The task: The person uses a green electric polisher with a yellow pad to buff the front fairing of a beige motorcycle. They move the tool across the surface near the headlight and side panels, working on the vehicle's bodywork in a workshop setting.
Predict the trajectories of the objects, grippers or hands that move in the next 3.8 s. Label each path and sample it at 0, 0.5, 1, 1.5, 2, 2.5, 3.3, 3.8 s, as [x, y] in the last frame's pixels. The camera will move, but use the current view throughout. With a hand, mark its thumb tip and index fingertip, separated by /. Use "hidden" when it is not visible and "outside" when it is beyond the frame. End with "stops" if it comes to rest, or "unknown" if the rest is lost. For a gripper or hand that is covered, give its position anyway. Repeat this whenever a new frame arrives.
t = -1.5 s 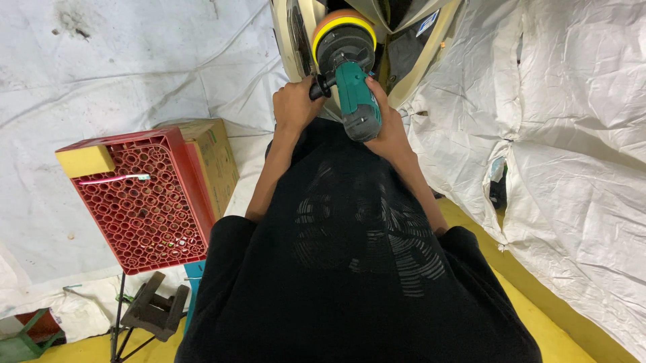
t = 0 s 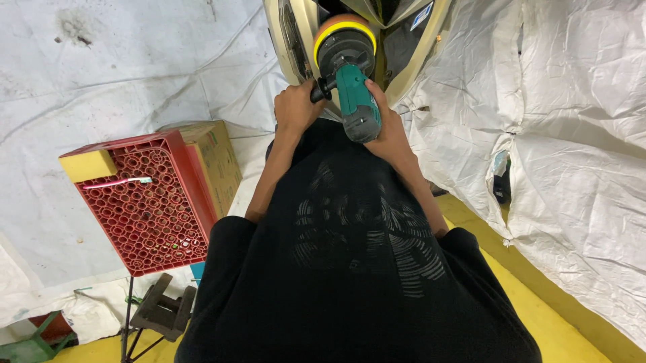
green electric polisher with yellow pad: [350, 76] [354, 80] [357, 84] [362, 89] [364, 92] [364, 95] [367, 98] [367, 100]
left hand: [316, 97]/[311, 96] [321, 101]/[314, 98] [322, 99]/[317, 102] [328, 104]/[320, 105] [331, 105]/[324, 104] [331, 110]/[324, 107] [334, 112]/[327, 111] [334, 112]/[330, 112]
right hand: [351, 125]/[368, 78] [356, 126]/[373, 79] [360, 128]/[376, 81] [363, 133]/[382, 87] [364, 136]/[383, 94] [365, 139]/[385, 96] [366, 142]/[386, 97] [368, 145]/[387, 100]

